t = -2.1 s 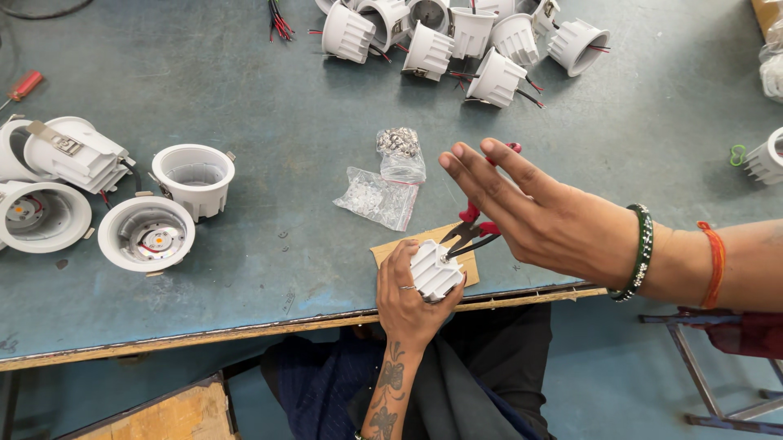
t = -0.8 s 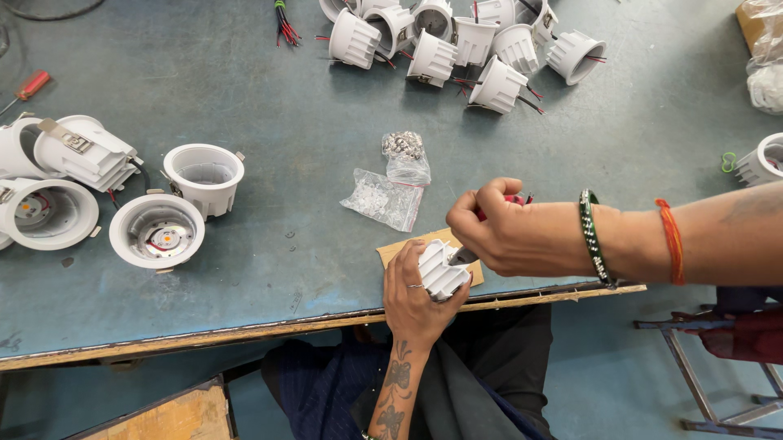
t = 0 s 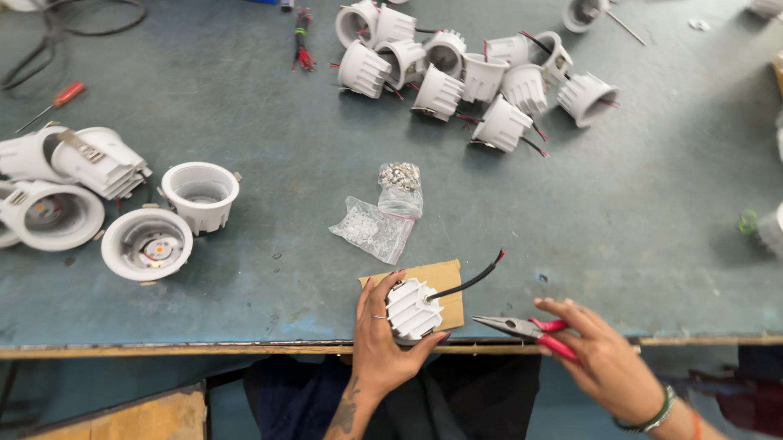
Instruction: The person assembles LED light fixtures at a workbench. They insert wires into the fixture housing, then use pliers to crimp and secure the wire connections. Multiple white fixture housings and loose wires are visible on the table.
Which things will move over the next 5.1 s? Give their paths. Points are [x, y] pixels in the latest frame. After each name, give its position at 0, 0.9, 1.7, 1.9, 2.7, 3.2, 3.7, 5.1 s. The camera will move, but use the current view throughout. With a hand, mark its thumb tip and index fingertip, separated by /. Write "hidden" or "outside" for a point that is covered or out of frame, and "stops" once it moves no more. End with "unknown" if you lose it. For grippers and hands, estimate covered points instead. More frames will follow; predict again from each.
white LED fixture housing with cable: [412, 309] [414, 303] [453, 353] [467, 366] [346, 374] [348, 397] [343, 403] [340, 407]
red-handled needle-nose pliers: [532, 332] [483, 343] [492, 314] [484, 319] [533, 355] [461, 376] [453, 380] [453, 376]
left hand: [445, 336]/[395, 270] [434, 349]/[383, 311] [466, 375]/[482, 329] [493, 427]/[496, 371] [319, 381]/[313, 329] [326, 404]/[319, 345] [318, 409]/[315, 348] [314, 414]/[312, 351]
right hand: [547, 352]/[541, 331] [488, 367]/[474, 377] [491, 349]/[464, 327] [491, 359]/[464, 340] [542, 364]/[533, 330] [500, 381]/[494, 368] [496, 388]/[479, 363] [501, 386]/[474, 358]

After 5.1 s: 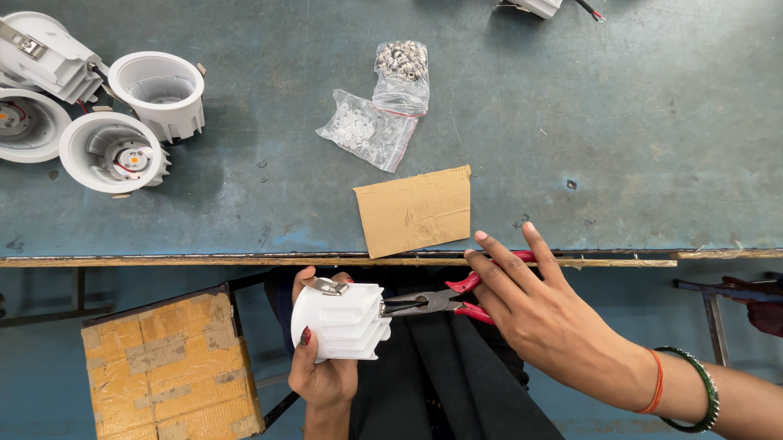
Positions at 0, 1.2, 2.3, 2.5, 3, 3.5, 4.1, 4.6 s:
red-handled needle-nose pliers: [455, 297] [462, 310] [452, 292] [451, 291] [456, 301] [456, 316] [451, 294] [452, 290]
left hand: [308, 332]/[310, 269] [327, 340]/[316, 272] [309, 333]/[302, 268] [306, 333]/[301, 268] [315, 337]/[308, 273] [328, 352]/[313, 283] [304, 334]/[302, 269] [300, 322]/[301, 268]
right hand: [506, 309]/[480, 281] [478, 330]/[495, 301] [505, 301]/[485, 264] [501, 296]/[485, 263] [504, 300]/[503, 277] [472, 338]/[517, 331] [506, 309]/[484, 275] [502, 302]/[495, 264]

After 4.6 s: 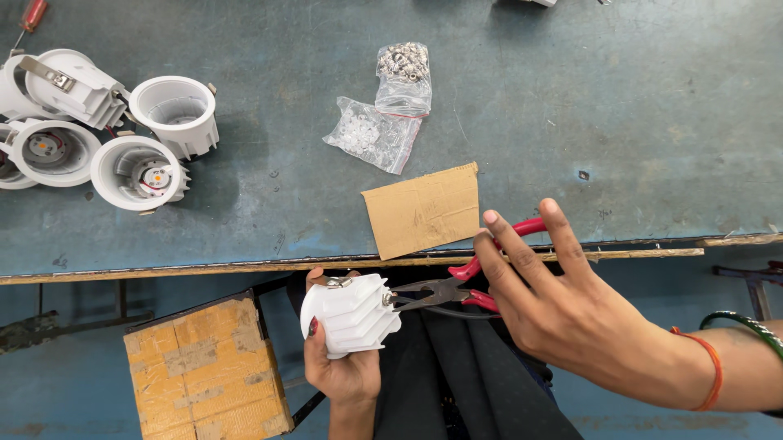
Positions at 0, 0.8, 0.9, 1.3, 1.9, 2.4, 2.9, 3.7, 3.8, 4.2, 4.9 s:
white LED fixture housing with cable: [349, 315] [347, 318] [347, 318] [346, 320] [345, 319] [346, 324] [335, 324] stops
red-handled needle-nose pliers: [461, 286] [451, 292] [449, 293] [450, 284] [445, 291] [452, 298] [440, 297] [442, 292] [441, 292] [440, 293] [450, 294]
left hand: [316, 322]/[316, 270] [317, 333]/[308, 275] [316, 334]/[308, 275] [317, 337]/[306, 275] [320, 338]/[305, 277] [315, 341]/[306, 280] [300, 339]/[298, 278] [308, 340]/[299, 280] stops
right hand: [512, 295]/[503, 258] [511, 298]/[502, 263] [507, 295]/[501, 266] [505, 290]/[507, 264] [506, 294]/[495, 263] [468, 321]/[491, 257] [494, 300]/[481, 259] [494, 297]/[473, 252] [497, 297]/[477, 258] [491, 294]/[471, 256] [489, 286]/[494, 258]

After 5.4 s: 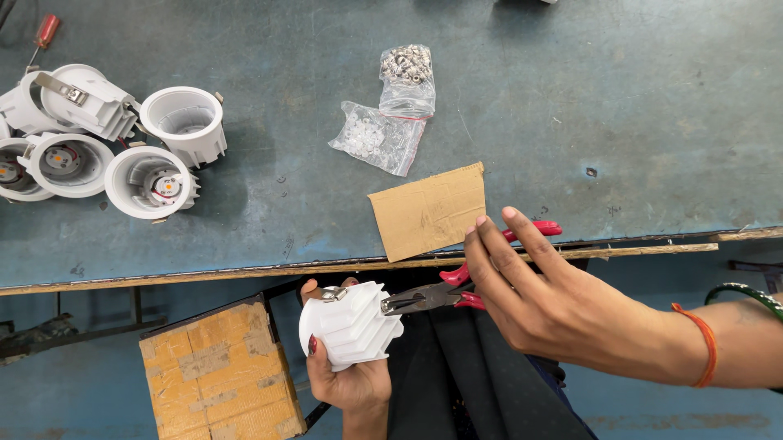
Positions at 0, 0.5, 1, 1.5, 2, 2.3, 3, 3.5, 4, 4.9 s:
white LED fixture housing with cable: [350, 325] [351, 328] [354, 328] [356, 328] [354, 327] [357, 333] [334, 331] [339, 321] [341, 327] [340, 330]
red-handled needle-nose pliers: [455, 290] [456, 291] [458, 291] [461, 293] [463, 289] [465, 301] [457, 326] [492, 276] [447, 299] [434, 301]
left hand: [315, 340]/[310, 280] [321, 342]/[311, 282] [326, 345]/[313, 282] [330, 343]/[316, 283] [331, 347]/[315, 284] [338, 354]/[317, 290] [314, 362]/[303, 287] [308, 331]/[307, 276] [309, 337]/[304, 284] [304, 338]/[303, 286]
right hand: [506, 288]/[488, 245] [508, 293]/[486, 249] [508, 292]/[489, 252] [507, 279]/[500, 245] [481, 317]/[508, 272] [472, 326]/[523, 302] [472, 345]/[496, 356] [567, 292]/[537, 249] [506, 306]/[485, 261] [477, 290]/[471, 252]

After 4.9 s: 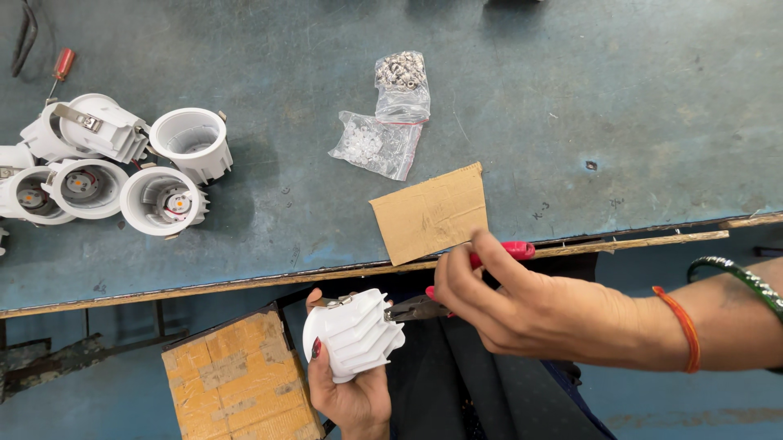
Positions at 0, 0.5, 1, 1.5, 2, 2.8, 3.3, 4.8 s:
white LED fixture housing with cable: [352, 334] [345, 338] [337, 337] [340, 337] [339, 336] [335, 336] [344, 340] [356, 345]
red-handled needle-nose pliers: [440, 301] [439, 304] [431, 292] [423, 302] [420, 296] [415, 292] [427, 302] [454, 297]
left hand: [317, 343]/[314, 293] [313, 354]/[306, 295] [297, 352]/[301, 294] [302, 352]/[299, 299] [303, 351]/[297, 299] [300, 349]/[294, 299] [309, 349]/[307, 299] [326, 359]/[318, 302]
right hand: [483, 288]/[475, 251] [487, 283]/[483, 246] [489, 291]/[439, 234] [478, 285]/[448, 254] [470, 277]/[472, 251] [469, 269]/[470, 242] [473, 279]/[451, 234] [496, 305]/[499, 258]

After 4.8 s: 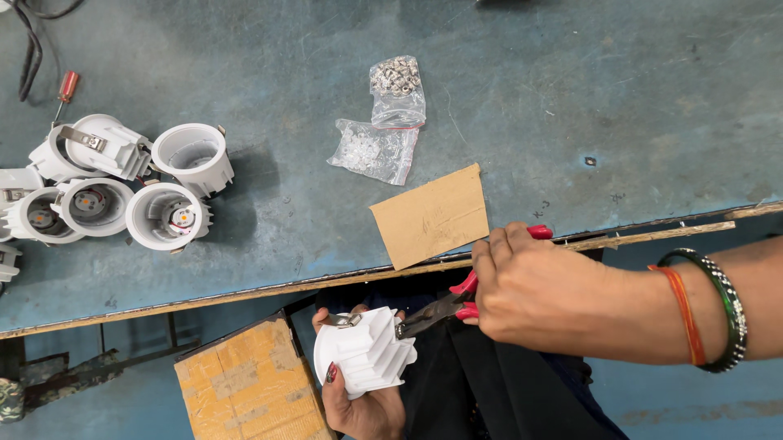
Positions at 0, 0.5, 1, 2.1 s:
white LED fixture housing with cable: [363, 351] [335, 349] [348, 340] [409, 234]
red-handled needle-nose pliers: [459, 301] [454, 284] [457, 294] [436, 167]
left hand: [334, 366]/[324, 309] [292, 363]/[301, 308] [307, 345]/[338, 304] [375, 238]/[390, 205]
right hand: [502, 308]/[503, 260] [523, 287]/[498, 239] [528, 282]/[508, 224] [470, 214]/[456, 153]

